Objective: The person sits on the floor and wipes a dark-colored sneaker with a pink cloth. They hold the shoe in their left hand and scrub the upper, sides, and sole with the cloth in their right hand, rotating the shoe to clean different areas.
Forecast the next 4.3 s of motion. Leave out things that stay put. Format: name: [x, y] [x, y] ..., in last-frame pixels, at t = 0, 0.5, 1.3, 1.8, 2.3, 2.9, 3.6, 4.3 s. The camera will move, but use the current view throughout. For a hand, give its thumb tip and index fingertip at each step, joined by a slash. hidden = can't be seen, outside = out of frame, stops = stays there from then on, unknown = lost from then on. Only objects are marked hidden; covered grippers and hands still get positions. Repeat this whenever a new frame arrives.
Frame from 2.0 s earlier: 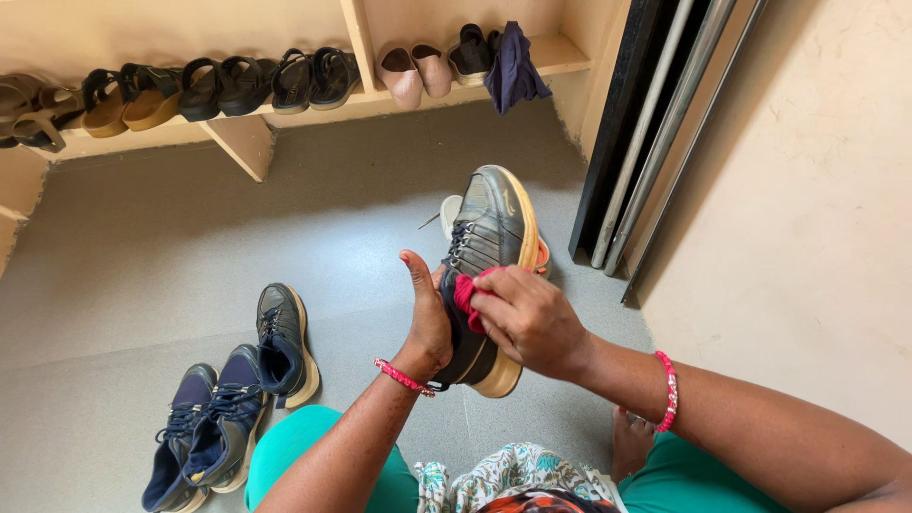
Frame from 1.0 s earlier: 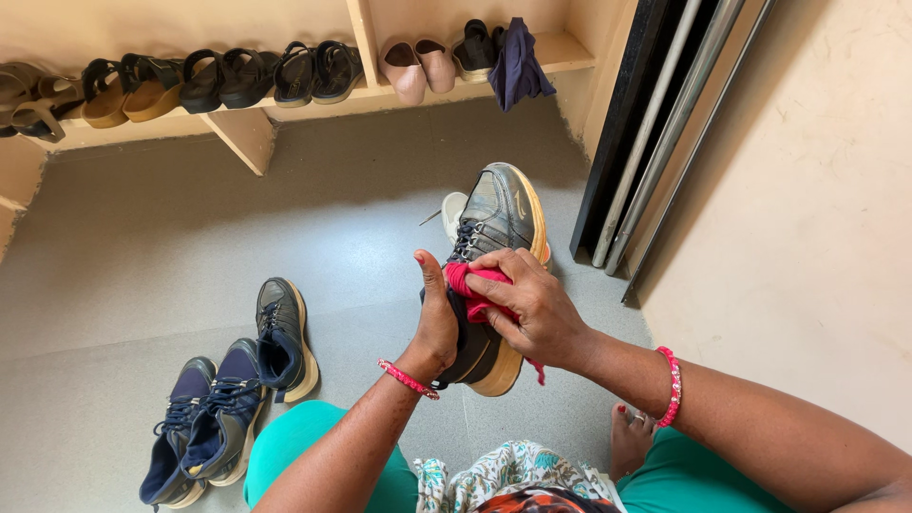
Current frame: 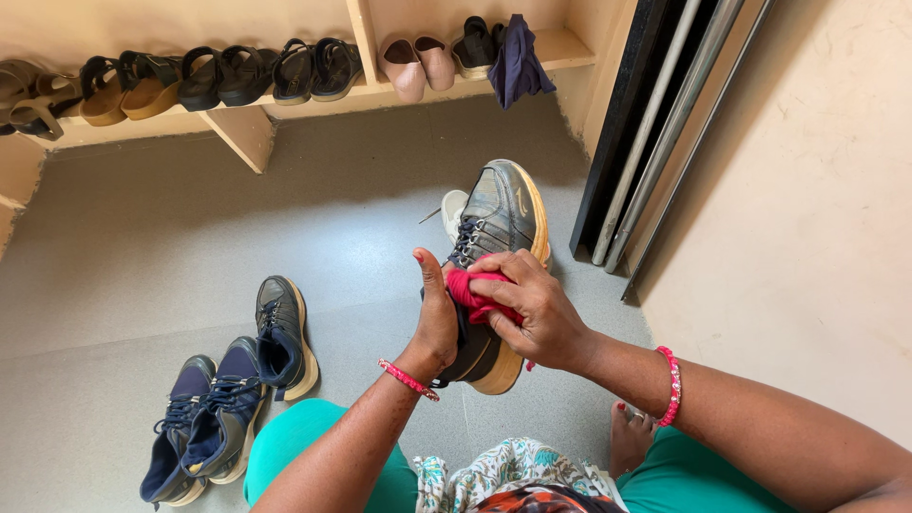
left hand: [416, 256]/[489, 260] [415, 255]/[491, 265] [410, 256]/[487, 263] [412, 259]/[482, 266] [409, 259]/[469, 254] [410, 256]/[486, 261] stops

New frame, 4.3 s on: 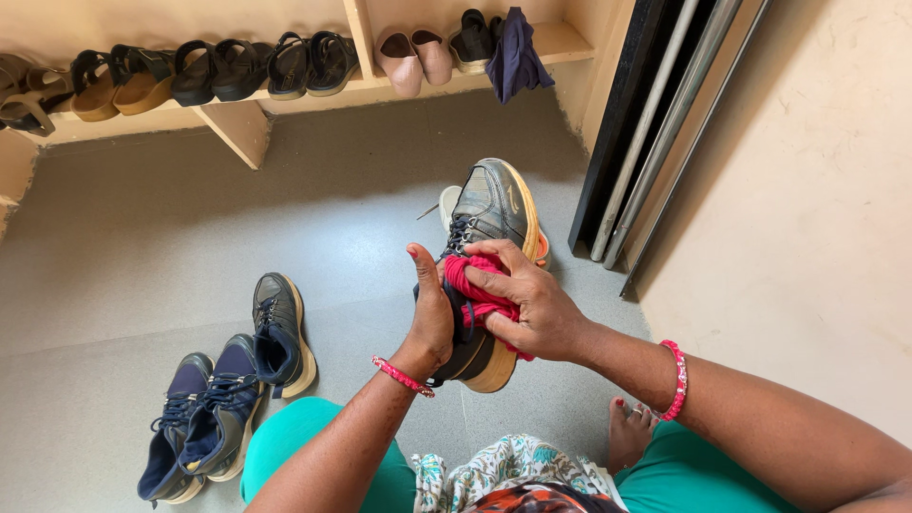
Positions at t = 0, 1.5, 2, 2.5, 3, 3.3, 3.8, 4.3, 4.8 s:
dark gray sneaker with tan sole: [483, 249] [488, 251] [484, 250] [477, 247] [462, 239] [423, 241] [444, 257] [419, 293] [403, 305]
pink cloth: [475, 284] [474, 292] [474, 291] [475, 296] [461, 291] [491, 312] [460, 304] [467, 337] [478, 364]
left hand: [409, 254]/[486, 252] [407, 252]/[483, 260] [404, 250]/[476, 253] [399, 242]/[472, 246] [403, 232]/[445, 246] [376, 225]/[416, 223] [385, 265]/[430, 258] [354, 295]/[421, 285] [327, 304]/[401, 290]
right hand: [493, 319]/[463, 276] [489, 323]/[469, 291] [491, 327]/[469, 290] [485, 328]/[478, 298] [466, 338]/[457, 297] [492, 343]/[488, 319] [463, 343]/[441, 312] [472, 375]/[450, 344] [475, 393]/[454, 368]

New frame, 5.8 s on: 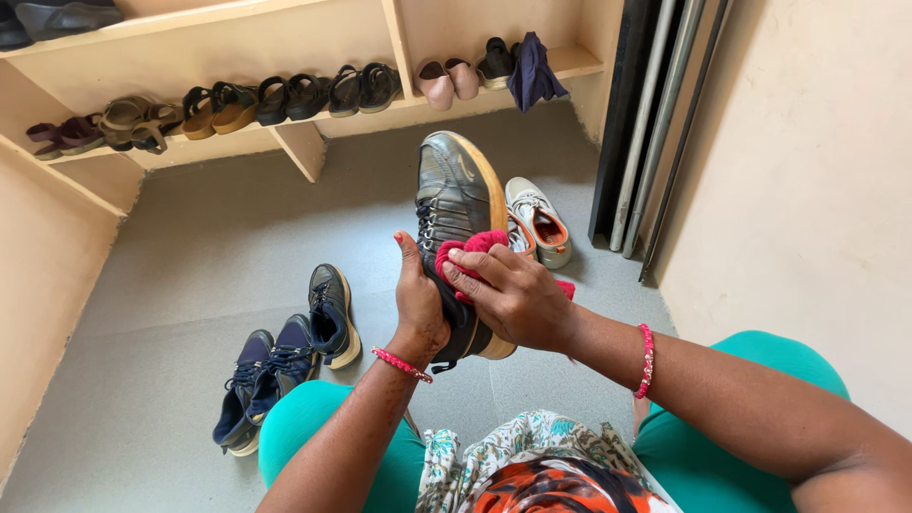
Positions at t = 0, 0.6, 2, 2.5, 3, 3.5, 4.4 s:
dark gray sneaker with tan sole: [459, 231] [438, 234] [445, 223] [448, 213] [454, 211] [463, 211] [462, 212]
pink cloth: [466, 256] [448, 253] [449, 227] [448, 231] [456, 233] [450, 228] [455, 234]
left hand: [396, 238]/[457, 237] [387, 230]/[437, 226] [401, 223]/[446, 222] [375, 219]/[449, 218] [369, 222]/[456, 219] [394, 216]/[455, 225] [395, 218]/[459, 219]
right hand: [469, 297]/[445, 265] [452, 294]/[427, 265] [452, 261]/[435, 233] [452, 266]/[433, 239] [455, 273]/[435, 245] [452, 266]/[433, 238] [464, 267]/[446, 247]

